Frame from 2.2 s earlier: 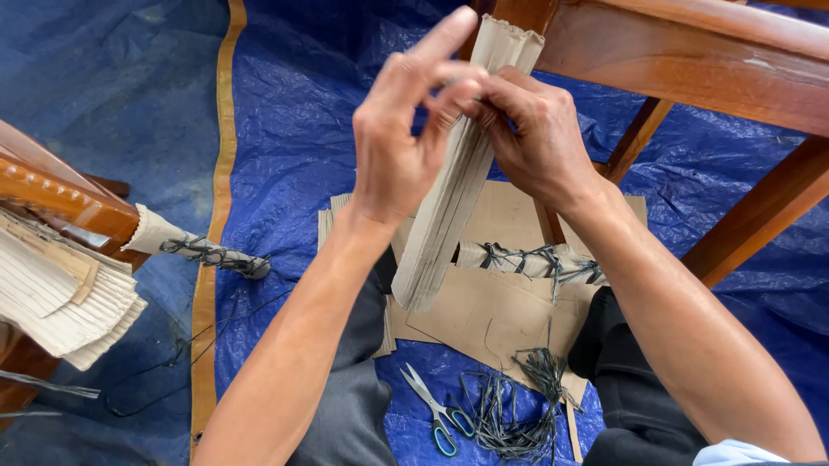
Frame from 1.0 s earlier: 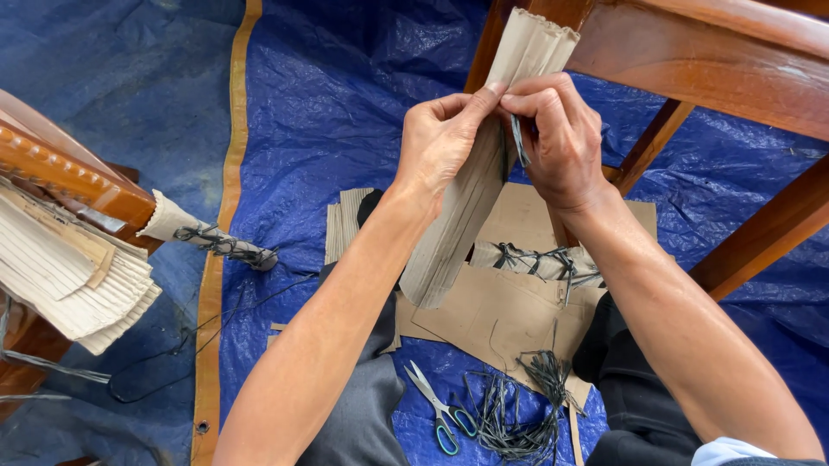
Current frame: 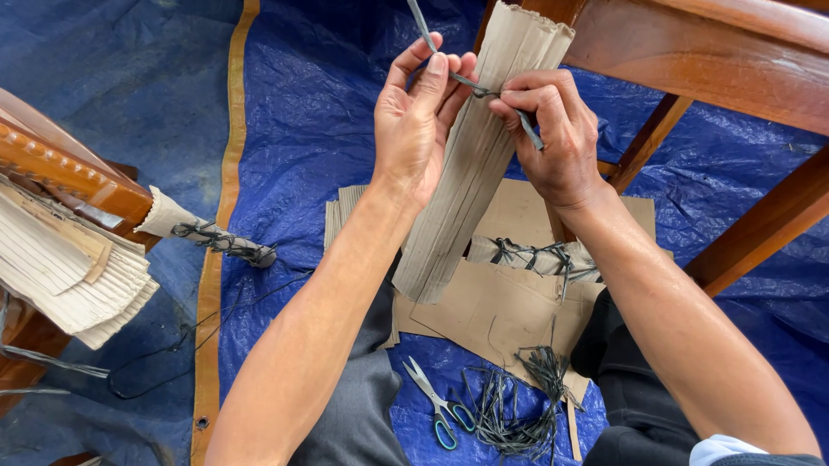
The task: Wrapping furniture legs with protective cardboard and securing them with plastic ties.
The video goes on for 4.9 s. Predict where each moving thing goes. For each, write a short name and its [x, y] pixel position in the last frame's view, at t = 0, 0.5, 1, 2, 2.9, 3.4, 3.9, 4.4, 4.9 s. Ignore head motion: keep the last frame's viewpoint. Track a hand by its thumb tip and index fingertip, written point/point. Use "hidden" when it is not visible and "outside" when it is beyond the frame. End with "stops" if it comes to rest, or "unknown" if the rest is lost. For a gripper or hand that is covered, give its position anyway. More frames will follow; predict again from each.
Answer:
dark plastic tie: [482, 91] [504, 98] [520, 97] [501, 93] [494, 86] [492, 83] [500, 89] [489, 87] [487, 88]
left hand: [438, 62]/[437, 41] [435, 31]/[443, 20] [533, 113]/[521, 95] [477, 80]/[470, 79] [475, 80]/[482, 70] [479, 92]/[489, 65] [491, 92]/[485, 89] [479, 84]/[475, 77] [444, 75]/[434, 83]
right hand: [494, 102]/[510, 98] [525, 128]/[546, 132] [535, 74]/[559, 79] [510, 103]/[519, 99] [491, 88]/[504, 84] [504, 79]/[505, 81] [506, 69]/[517, 70] [488, 101]/[498, 88] [500, 88]/[512, 89]

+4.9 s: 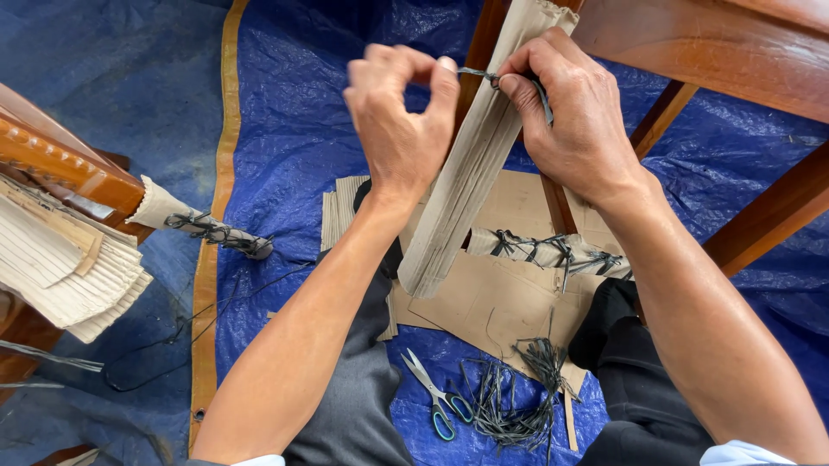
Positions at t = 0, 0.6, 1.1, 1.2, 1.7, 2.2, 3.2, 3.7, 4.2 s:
bundle of dark plastic ties: [518, 399] [518, 399] [518, 399] [518, 399] [518, 399] [518, 399] [518, 399] [518, 399] [534, 380]
left hand: [448, 65]/[437, 73] [487, 89]/[492, 92] [490, 89]/[488, 94] [492, 87]/[489, 92] [479, 100]/[466, 110] [471, 105]/[463, 99] [431, 241]/[413, 191] [429, 251]/[424, 210] [450, 253]/[446, 212]
right hand: [505, 79]/[518, 81] [504, 87]/[507, 85] [486, 78]/[497, 53] [489, 72]/[498, 57] [535, 31]/[550, 39] [563, 29]/[570, 36] [487, 344]/[486, 341] [521, 373]/[538, 374] [509, 401]/[509, 394]

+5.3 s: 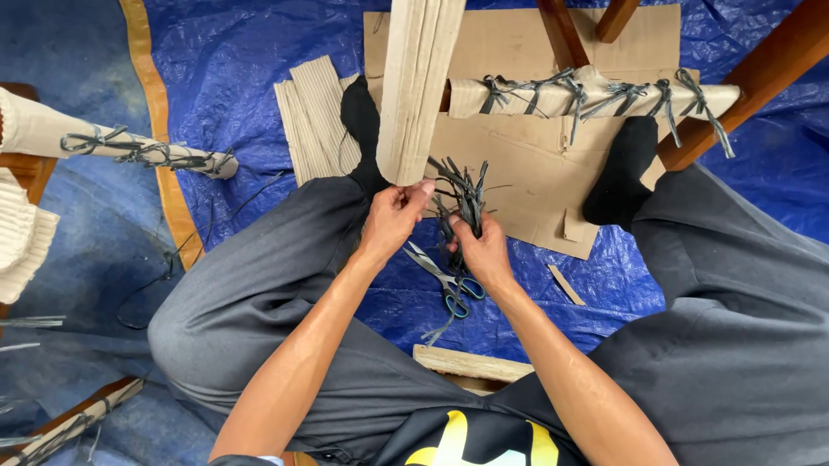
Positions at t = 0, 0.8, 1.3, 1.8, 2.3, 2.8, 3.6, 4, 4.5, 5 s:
dark plastic tie: [438, 189] [408, 206] [365, 208] [404, 225] outside outside outside outside outside outside
bundle of dark plastic ties: [464, 214] [465, 228] [495, 213] [464, 247] stops
left hand: [430, 185]/[434, 190] [366, 174]/[379, 169] [288, 192]/[305, 181] [378, 199]/[399, 201] [383, 5]/outside outside outside outside outside outside
right hand: [453, 218]/[452, 223] [463, 240]/[468, 234] [482, 236]/[483, 218] [419, 225]/[417, 189] outside outside outside outside outside outside

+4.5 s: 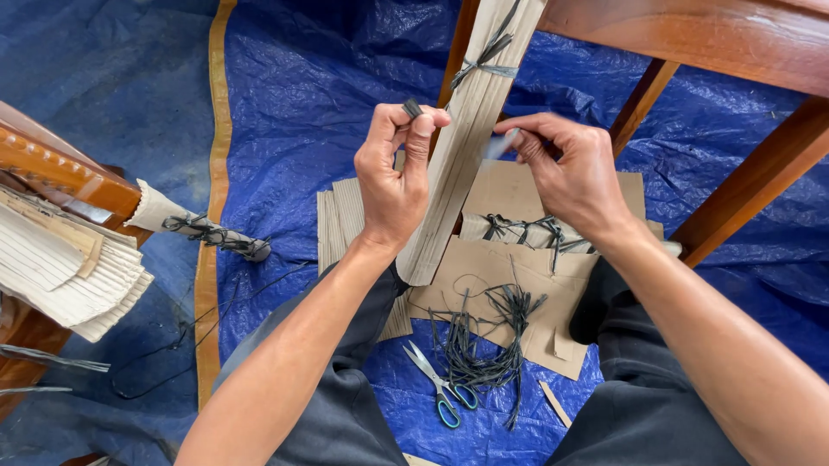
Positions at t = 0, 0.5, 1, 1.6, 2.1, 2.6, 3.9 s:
dark plastic tie: [453, 126] [447, 116] [462, 128] [472, 133] [473, 115] [480, 121] [472, 111]
left hand: [425, 116]/[425, 122] [480, 150]/[476, 140] [426, 105]/[438, 91] [467, 112]/[461, 133] [422, 86]/[427, 95] [438, 82]/[441, 86] [460, 120]/[461, 106]
right hand: [512, 136]/[500, 127] [466, 117]/[470, 104] [463, 127]/[454, 120] [483, 140]/[476, 125] [494, 136]/[506, 134] [508, 125]/[520, 129] [477, 109]/[481, 101]

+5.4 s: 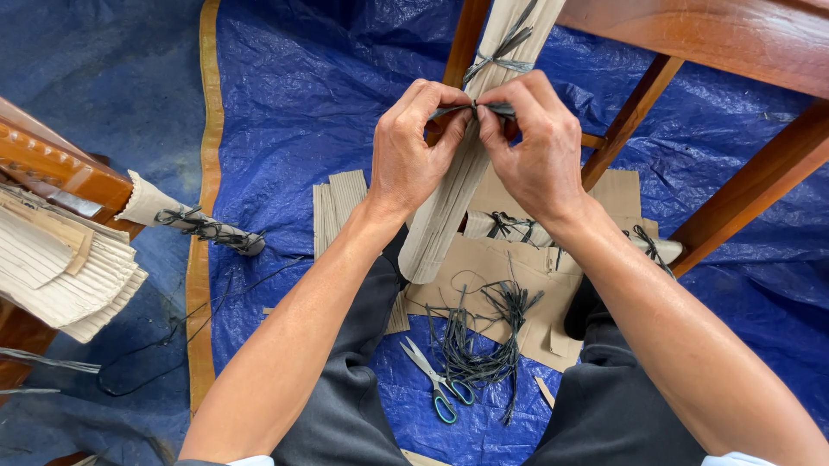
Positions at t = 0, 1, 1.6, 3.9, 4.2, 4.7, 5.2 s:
dark plastic tie: [474, 107] [470, 110] [469, 106] [494, 95] stops
dark plastic tie: hidden hidden hidden hidden hidden [478, 285] [513, 315]
bundle of dark plastic ties: [488, 338] [488, 338] [488, 338] [488, 338] [488, 338] [488, 338] [490, 310]
left hand: [466, 112]/[466, 100] [471, 118]/[468, 112] [473, 117]/[463, 119] unknown
right hand: [481, 109]/[489, 100] [480, 117]/[483, 113] [473, 111]/[484, 99] [594, 284]/[604, 266] [616, 281]/[623, 264] [603, 283]/[611, 266] [557, 306]/[534, 291]

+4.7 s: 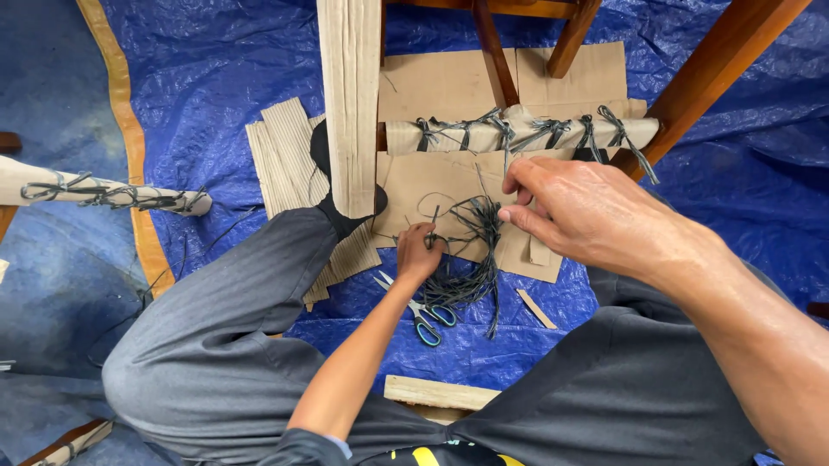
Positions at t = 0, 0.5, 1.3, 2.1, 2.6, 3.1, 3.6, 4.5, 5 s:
dark plastic tie: [433, 228] [438, 260] [418, 291] [313, 175] [451, 28] [376, 51] [291, 5] [344, 74] [306, 43]
bundle of dark plastic ties: [469, 256] [445, 252] [442, 251] [395, 294] stops
left hand: [439, 242]/[435, 228] [429, 261]/[445, 248] [403, 299]/[414, 308] [277, 172]/[301, 160] [313, 61]/[337, 69] [315, 17]/[347, 25] [302, 17]/[319, 17] [346, 83]/[348, 62] [307, 43]/[313, 74]
right hand: [502, 214]/[515, 192] [492, 241]/[468, 228] [461, 252]/[453, 240] [360, 185]/[334, 225] [458, 39]/[443, 55] [380, 62]/[366, 63] [381, 63]/[369, 62] [344, 86]/[375, 91] [336, 83]/[323, 61]

